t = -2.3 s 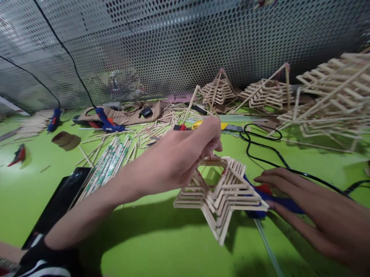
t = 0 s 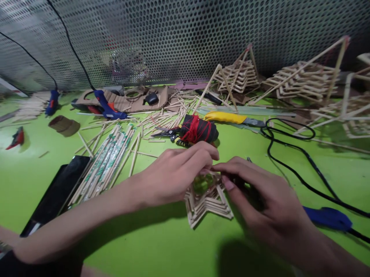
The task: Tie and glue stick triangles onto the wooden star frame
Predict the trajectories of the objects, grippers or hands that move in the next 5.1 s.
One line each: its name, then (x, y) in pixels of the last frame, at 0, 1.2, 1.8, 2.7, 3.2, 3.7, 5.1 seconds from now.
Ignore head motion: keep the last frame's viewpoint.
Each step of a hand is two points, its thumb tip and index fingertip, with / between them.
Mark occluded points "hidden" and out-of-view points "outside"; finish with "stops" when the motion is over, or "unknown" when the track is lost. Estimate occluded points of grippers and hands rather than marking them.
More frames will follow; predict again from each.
layered wooden stick star: (206, 196) (202, 192) (197, 191) (196, 193) (194, 193) (190, 192) (198, 189)
open stick pyramid frame: (216, 90) (216, 90) (216, 90) (216, 90) (216, 90) (239, 57) (313, 255)
left hand: (207, 164)/(211, 168) (209, 168)/(206, 170) (204, 166)/(202, 168) (198, 166)/(196, 168) (192, 163)/(191, 167) (192, 162)/(188, 165) (193, 211)/(197, 157)

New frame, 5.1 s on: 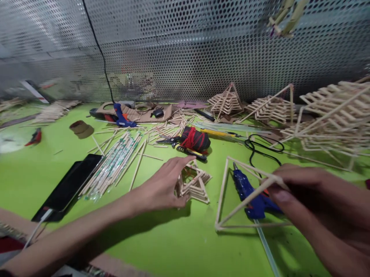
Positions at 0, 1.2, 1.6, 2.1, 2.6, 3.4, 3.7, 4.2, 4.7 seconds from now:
layered wooden stick star: (193, 183) (181, 187) (182, 188) (186, 184) (193, 190) (192, 186) (192, 189) (189, 195) (190, 197)
open stick pyramid frame: (251, 196) (185, 180) (188, 184) (193, 184) (193, 185) (192, 178) (193, 182) (191, 184) (193, 185)
left hand: (188, 201)/(193, 158) (163, 204)/(184, 160) (163, 200)/(177, 157) (164, 191)/(177, 152) (173, 197)/(187, 160) (167, 189)/(178, 145) (170, 194)/(185, 159) (181, 173)/(187, 176) (190, 186)/(191, 186)
right hand: (262, 190)/(260, 185) (194, 173)/(195, 179) (210, 185)/(204, 178) (223, 189)/(214, 190) (216, 196)/(212, 181) (216, 196)/(216, 161) (213, 201)/(212, 169) (208, 206)/(207, 175) (208, 203)/(206, 175)

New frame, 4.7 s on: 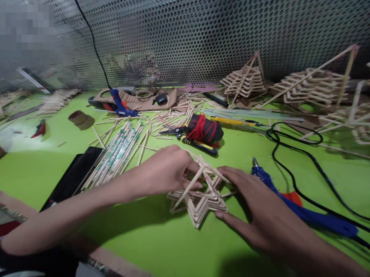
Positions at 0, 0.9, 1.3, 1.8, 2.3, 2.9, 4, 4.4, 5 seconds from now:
layered wooden stick star: (198, 199) (198, 198) (199, 198) (197, 190) (194, 191) (195, 190) (195, 189) (194, 190) (189, 187)
left hand: (198, 186)/(198, 187) (189, 182)/(191, 184) (188, 181)/(193, 181) (191, 179)/(192, 180) (190, 182)/(193, 182) (191, 184)/(195, 181) (187, 176)/(197, 176) (186, 175)/(191, 175) (182, 165)/(185, 169)
right hand: (218, 205)/(217, 172) (218, 206)/(217, 173) (218, 207)/(219, 170) (221, 219)/(198, 184) unknown

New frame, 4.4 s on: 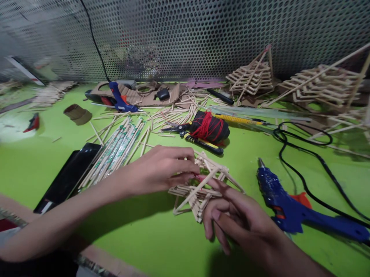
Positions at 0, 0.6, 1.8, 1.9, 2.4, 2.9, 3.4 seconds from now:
layered wooden stick star: (200, 191) (197, 189) (201, 196) (203, 195) (207, 198) (206, 197) (197, 189)
open stick pyramid frame: (209, 183) (209, 183) (203, 190) (203, 181) (204, 182) (203, 182) (198, 179)
left hand: (192, 176)/(197, 176) (189, 165)/(192, 169) (208, 153)/(204, 161) (206, 155)/(204, 162) (200, 150)/(203, 167) (197, 153)/(201, 164) (193, 145)/(196, 152)
right hand: (205, 206)/(197, 178) (222, 215)/(207, 220) (230, 175)/(219, 177) (228, 174)/(217, 177) (227, 173)/(215, 177) (228, 172)/(219, 178) (226, 173)/(216, 177)

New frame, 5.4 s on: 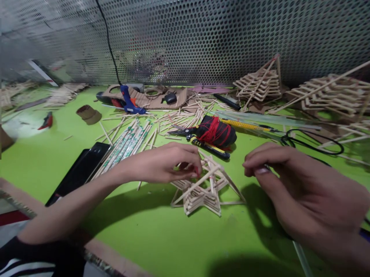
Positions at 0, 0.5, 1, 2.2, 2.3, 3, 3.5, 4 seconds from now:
layered wooden stick star: (200, 189) (201, 190) (202, 190) (201, 192) (200, 193) (204, 193) (209, 195) (206, 192)
left hand: (193, 175)/(198, 179) (181, 172)/(199, 177) (188, 173)/(190, 178) (191, 176)/(202, 171) (191, 177)/(198, 174) (195, 171)/(203, 173) (204, 164)/(212, 168) (199, 166)/(206, 169)
right hand: (256, 163)/(248, 167) (251, 165)/(244, 167) (256, 165)/(247, 169) (213, 174)/(211, 161) (213, 173)/(210, 163) (217, 174)/(213, 166) (218, 175)/(214, 170) (220, 176)/(219, 174)

